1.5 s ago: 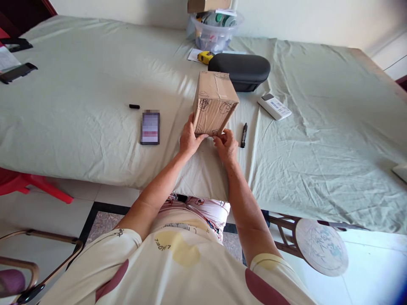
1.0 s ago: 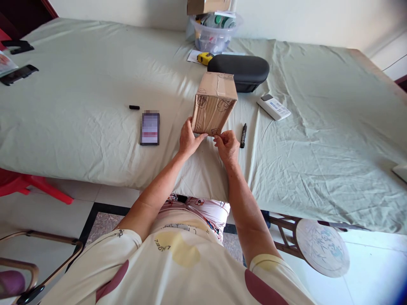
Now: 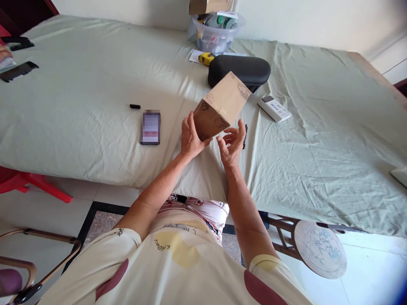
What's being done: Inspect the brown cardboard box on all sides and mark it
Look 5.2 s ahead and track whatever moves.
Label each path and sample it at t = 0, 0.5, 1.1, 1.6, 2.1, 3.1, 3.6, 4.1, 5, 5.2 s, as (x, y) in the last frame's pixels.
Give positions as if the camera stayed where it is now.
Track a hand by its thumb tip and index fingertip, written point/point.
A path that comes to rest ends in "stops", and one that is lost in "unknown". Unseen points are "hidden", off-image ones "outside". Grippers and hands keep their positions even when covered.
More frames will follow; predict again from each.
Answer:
brown cardboard box: (221, 105) (226, 110) (232, 118) (235, 112) (223, 105) (214, 110) (213, 108) (212, 108) (211, 110) (208, 112)
left hand: (215, 137)/(193, 109) (209, 136)/(199, 108) (206, 142)/(200, 108) (201, 134)/(195, 106) (191, 117)/(192, 110) (199, 125)/(202, 114) (206, 137)/(218, 121) (205, 134)/(212, 116) (200, 127)/(197, 112) (201, 127)/(196, 110)
right hand: (217, 135)/(233, 119) (228, 135)/(239, 118) (269, 129)/(259, 127) (263, 129)/(253, 128) (245, 128)/(248, 124) (231, 131)/(241, 122) (231, 131)/(242, 119) (209, 134)/(217, 118) (229, 133)/(234, 120) (226, 134)/(227, 124)

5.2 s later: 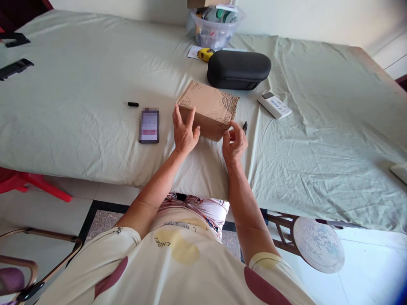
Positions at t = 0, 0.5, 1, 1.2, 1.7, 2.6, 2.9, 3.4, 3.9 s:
brown cardboard box: (208, 109) (211, 105) (211, 106) (211, 106) (211, 106) (214, 106) (213, 104) (216, 104) (216, 103)
left hand: (200, 125)/(195, 108) (206, 129)/(209, 118) (202, 126)/(204, 117) (201, 124)/(203, 115) (196, 133)/(191, 126) (206, 131)/(194, 127) (202, 130)/(192, 125) (197, 130)/(193, 124) (191, 129)/(194, 123)
right hand: (226, 132)/(227, 121) (210, 136)/(207, 123) (231, 130)/(238, 116) (227, 130)/(234, 118) (222, 136)/(224, 128) (216, 133)/(230, 122) (225, 132)/(227, 123) stops

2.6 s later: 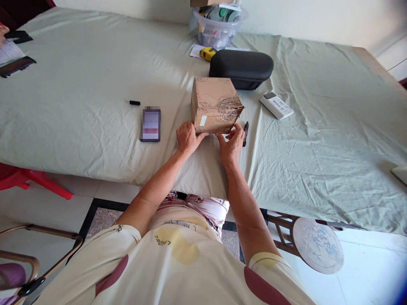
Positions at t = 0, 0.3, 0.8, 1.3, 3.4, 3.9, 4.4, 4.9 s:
left hand: (207, 131)/(195, 127) (203, 130)/(193, 125) (198, 129)/(194, 124) (192, 128)/(195, 122) unknown
right hand: (217, 132)/(231, 121) (226, 131)/(228, 123) (228, 132)/(229, 125) (227, 131)/(229, 125) (208, 138)/(206, 124) (206, 139)/(205, 123) (228, 129)/(237, 115) (248, 125)/(242, 127)

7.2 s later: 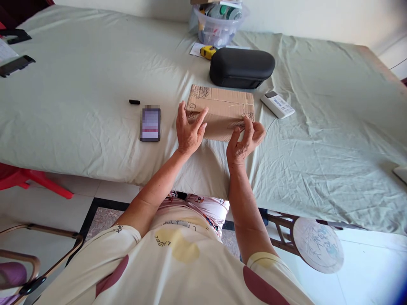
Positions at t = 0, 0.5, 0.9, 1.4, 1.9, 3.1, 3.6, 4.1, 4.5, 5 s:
left hand: (204, 123)/(203, 108) (208, 127)/(215, 112) (212, 129)/(219, 116) (196, 121)/(195, 105) (193, 118)/(190, 104) (193, 118)/(191, 104) (195, 119)/(185, 102) (203, 129)/(186, 106) (207, 130)/(185, 106) (192, 125)/(187, 108)
right hand: (238, 128)/(241, 117) (226, 132)/(230, 116) (223, 132)/(227, 115) (233, 130)/(240, 111) (235, 132)/(244, 112) (231, 132)/(249, 114) (225, 138)/(233, 125) (220, 134)/(240, 121) (220, 131)/(249, 118) (231, 137)/(237, 123)

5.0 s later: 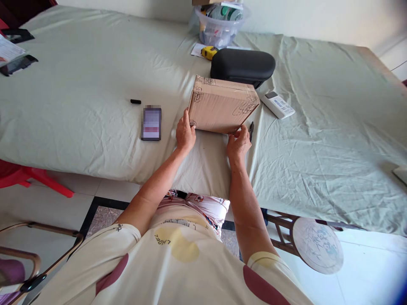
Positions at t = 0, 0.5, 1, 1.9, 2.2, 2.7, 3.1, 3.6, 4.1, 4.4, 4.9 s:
black marker pen: (251, 131) (251, 131) (251, 131) (251, 131) (251, 131) (251, 131) (251, 131) (251, 131) (251, 131) (247, 133) (265, 127)
left hand: (192, 125)/(188, 108) (188, 126)/(187, 112) (194, 126)/(187, 117) (192, 126)/(191, 123) (191, 127)/(189, 126) (201, 119)/(193, 121) (199, 115)/(191, 124) (198, 114)/(192, 123) (196, 120)/(190, 119) (198, 121)/(190, 121) (198, 122)/(192, 123)
right hand: (231, 137)/(237, 123) (235, 137)/(236, 126) (230, 136)/(231, 130) (234, 136)/(234, 133) (234, 136)/(234, 134) (234, 135)/(235, 132) (236, 139)/(235, 134) (235, 139)/(235, 134) (242, 137)/(240, 131) (244, 140)/(241, 135) (250, 128)/(263, 123)

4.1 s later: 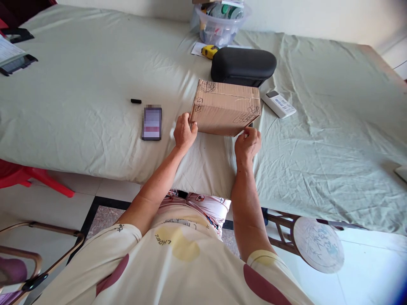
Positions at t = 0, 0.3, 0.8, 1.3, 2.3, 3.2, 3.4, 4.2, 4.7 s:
black marker pen: (251, 125) (248, 133) (267, 127) (213, 132) (210, 130) (258, 122) (264, 128) (262, 129) (260, 130)
left hand: (197, 119)/(191, 119) (198, 120)/(191, 121) (198, 121)/(193, 122) (197, 122)/(193, 123) (192, 126)/(194, 123) (193, 126)/(194, 122) (192, 125)/(195, 122) (164, 125)/(154, 113) (159, 136)/(144, 118)
right hand: (243, 136)/(241, 131) (245, 140)/(242, 135) (251, 128)/(264, 123) (208, 138)/(207, 132) (207, 137)/(203, 129) (248, 130)/(254, 118) (253, 131)/(259, 125) (232, 132)/(242, 121) (245, 127)/(253, 116)

